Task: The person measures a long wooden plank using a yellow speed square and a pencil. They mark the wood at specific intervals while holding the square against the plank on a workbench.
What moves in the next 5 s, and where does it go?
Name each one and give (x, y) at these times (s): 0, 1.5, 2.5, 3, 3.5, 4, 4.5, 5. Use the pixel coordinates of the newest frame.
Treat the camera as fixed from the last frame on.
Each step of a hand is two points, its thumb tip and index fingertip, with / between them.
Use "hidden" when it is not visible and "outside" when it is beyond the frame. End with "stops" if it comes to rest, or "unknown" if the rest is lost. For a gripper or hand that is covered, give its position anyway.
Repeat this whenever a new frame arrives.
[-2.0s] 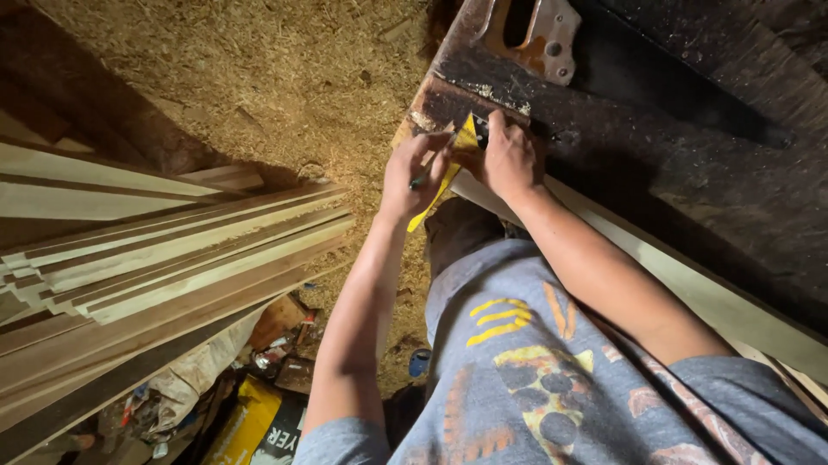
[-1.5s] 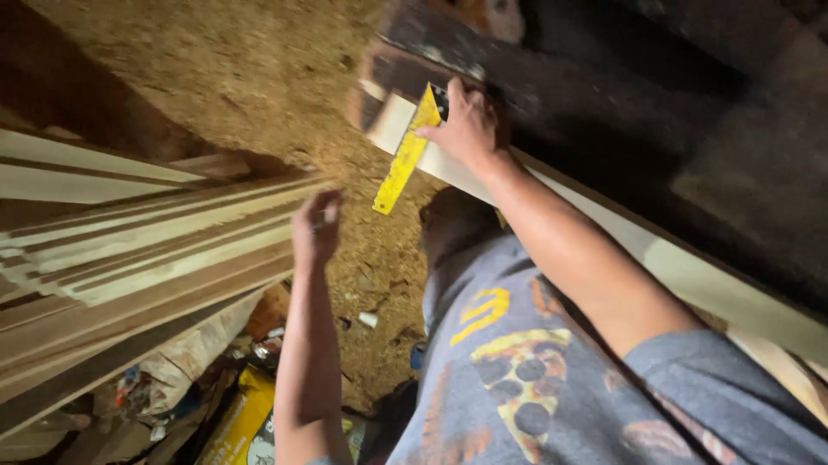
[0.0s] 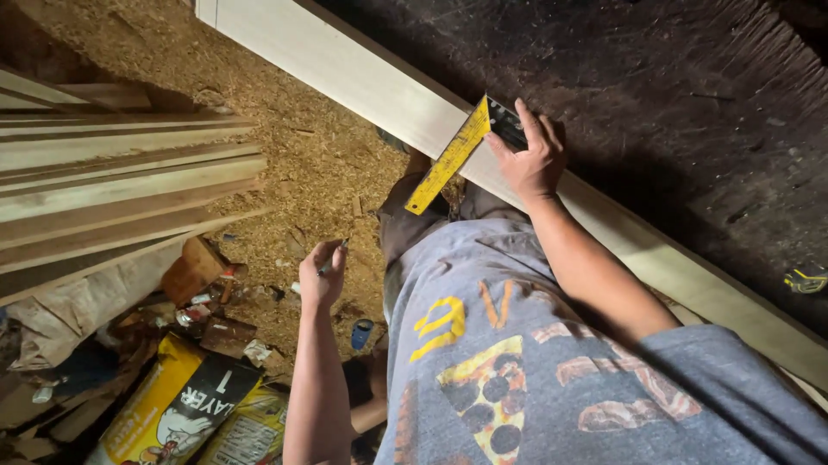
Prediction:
yellow try square with black handle: (459, 147) (464, 146) (458, 159) (626, 247) (652, 267) (659, 271) stops
green pencil: (331, 260) (418, 187) (368, 220) (438, 289) (484, 316) (488, 321) (490, 324) (502, 324)
left hand: (343, 245)/(343, 239) (440, 178)/(442, 163) (385, 216)/(391, 205) (453, 282)/(449, 272) (496, 310)/(491, 300) (502, 317)/(493, 307) (502, 321)/(497, 310) (515, 318)/(510, 308)
right hand: (484, 134)/(517, 101) (484, 139)/(515, 112) (492, 144)/(518, 121) (650, 237)/(681, 219) (675, 254)/(706, 235) (676, 254)/(718, 243) (672, 258)/(716, 244) (674, 262)/(714, 246)

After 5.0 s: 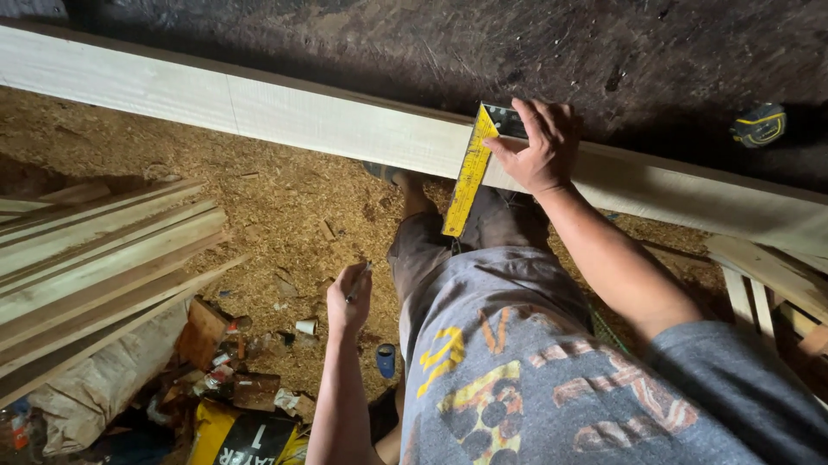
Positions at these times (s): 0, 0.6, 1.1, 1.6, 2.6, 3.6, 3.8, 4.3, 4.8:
yellow try square with black handle: (474, 164) (479, 162) (474, 164) (476, 165) (617, 298) (764, 215) (745, 215) (751, 218) (743, 214)
green pencil: (358, 282) (454, 162) (436, 220) (446, 196) (418, 372) (578, 343) (576, 346) (567, 347) (564, 339)
left hand: (369, 272)/(368, 263) (469, 153)/(466, 144) (449, 213)/(452, 198) (458, 185)/(461, 173) (426, 365)/(428, 360) (593, 336)/(579, 327) (589, 340)/(575, 330) (578, 338)/(570, 331) (577, 331)/(567, 321)
right hand: (480, 139)/(515, 102) (511, 134)/(519, 102) (487, 142)/(515, 114) (479, 144)/(512, 116) (657, 289)/(686, 288) (795, 190)/outside (773, 190)/(809, 163) (771, 195)/(820, 159) (768, 188)/(810, 158)

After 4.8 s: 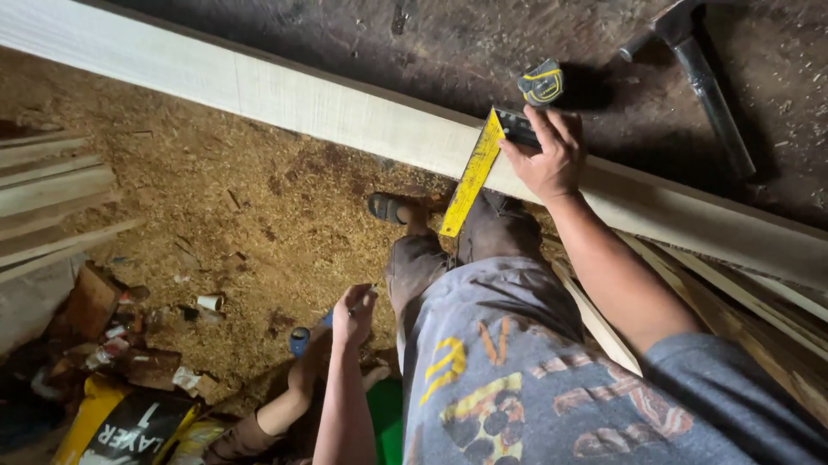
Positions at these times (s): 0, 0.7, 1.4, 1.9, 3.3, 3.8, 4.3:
yellow try square with black handle: (479, 165) (477, 164) (478, 163) (476, 164) (460, 390) (491, 415) (688, 343)
green pencil: (361, 300) (399, 224) (454, 160) (439, 203) (432, 428) outside (510, 377)
left hand: (371, 292)/(370, 284) (413, 216)/(414, 202) (464, 158)/(468, 143) (453, 199)/(457, 180) (459, 440)/(443, 434) outside (535, 382)/(519, 369)
right hand: (499, 139)/(526, 108) (497, 135)/(522, 108) (502, 135)/(524, 110) (497, 136)/(522, 110) (481, 361)/(494, 335) (507, 370)/(521, 352) (728, 338)/(778, 332)

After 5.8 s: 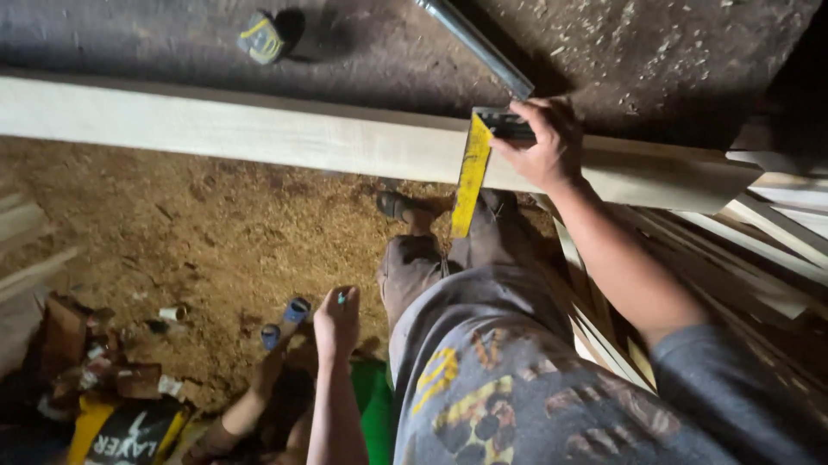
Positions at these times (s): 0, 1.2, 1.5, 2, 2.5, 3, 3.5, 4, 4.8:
yellow try square with black handle: (474, 165) (458, 171) (457, 170) (458, 173) (462, 172) (488, 166) (611, 268) (697, 235) (688, 192)
green pencil: (342, 300) (346, 297) (411, 202) (427, 215) (438, 180) hidden hidden hidden (706, 153)
left hand: (354, 290)/(352, 293) (351, 275)/(376, 273) (413, 199)/(422, 182) (437, 208)/(440, 180) (446, 181)/(446, 152) (387, 222)/(395, 225) (420, 186)/(436, 187) (652, 224)/(646, 205) (717, 146)/(729, 136)
right hand: (491, 142)/(514, 110) (477, 148)/(500, 114) (474, 149)/(498, 113) (476, 146)/(496, 117) (481, 149)/(500, 115) (516, 162)/(535, 129) (598, 301)/(612, 300) (594, 245)/(628, 245) (675, 178)/(657, 197)

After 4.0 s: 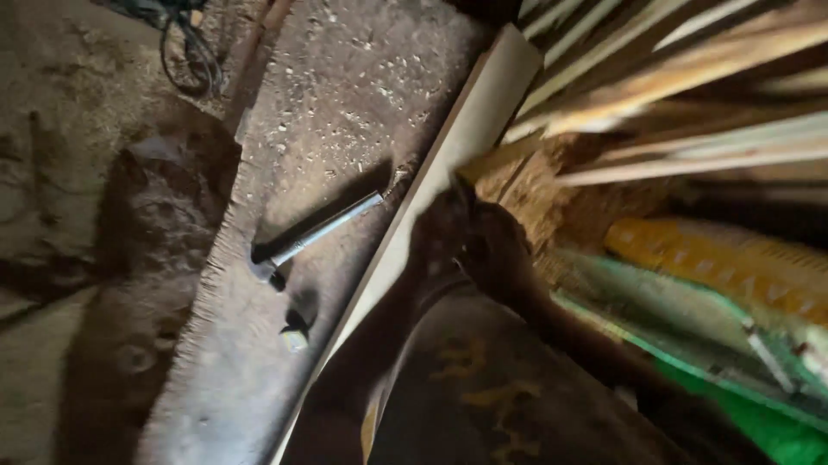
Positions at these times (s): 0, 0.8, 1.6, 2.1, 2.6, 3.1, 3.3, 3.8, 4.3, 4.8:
yellow try square with black handle: (489, 161) (496, 105) (498, 106) (506, 126) (510, 108) (525, 121) (492, 115) (497, 104) (502, 101) (505, 97)
green pencil: hidden (462, 93) (449, 30) hidden hidden hidden (467, 43) (442, 97) (455, 83) (459, 79)
left hand: (460, 200)/(455, 187) (459, 84)/(458, 68) (441, 22)/(457, 25) (540, 80)/(516, 87) (495, 72)/(477, 72) (546, 75)/(524, 82) (486, 44)/(484, 52) (466, 94)/(454, 84) (478, 79)/(465, 74) (478, 76)/(467, 69)
right hand: (458, 246)/(472, 218) (488, 101)/(506, 110) (497, 95)/(514, 99) (492, 118)/(494, 128) (522, 92)/(524, 106) (502, 106)/(505, 121) (487, 106)/(497, 127) (495, 91)/(505, 100) (483, 101)/(501, 105) (496, 90)/(513, 101)

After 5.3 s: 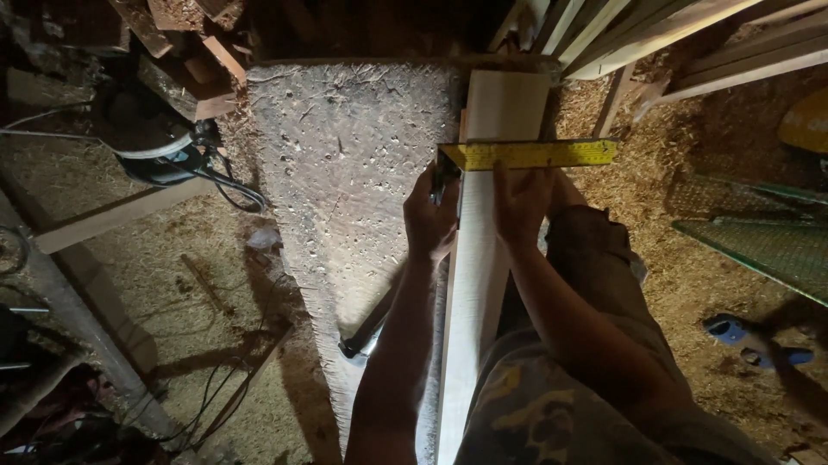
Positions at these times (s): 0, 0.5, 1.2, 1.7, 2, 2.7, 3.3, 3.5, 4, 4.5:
yellow try square with black handle: (511, 155) (512, 155) (557, 158) (521, 157) (518, 159) (348, 173) stops
green pencil: (436, 189) (438, 188) hidden hidden hidden (359, 252) (479, 461) (540, 457) (679, 448) outside
left hand: (459, 181)/(448, 165) (460, 181)/(447, 165) (561, 133)/(530, 150) (504, 120)/(482, 124) (491, 143)/(485, 140) (382, 262)/(372, 255) (492, 464)/(491, 447) (604, 429)/(609, 423) (690, 454)/(695, 443) outside
right hand: (493, 163)/(524, 148) (492, 162)/(523, 154) (499, 173)/(526, 171) (496, 165)/(520, 179) (498, 171)/(518, 180) (670, 257)/(685, 244) (626, 205)/(613, 188) (661, 144)/(649, 155) (564, 249)/(581, 231) (599, 384)/(620, 375)

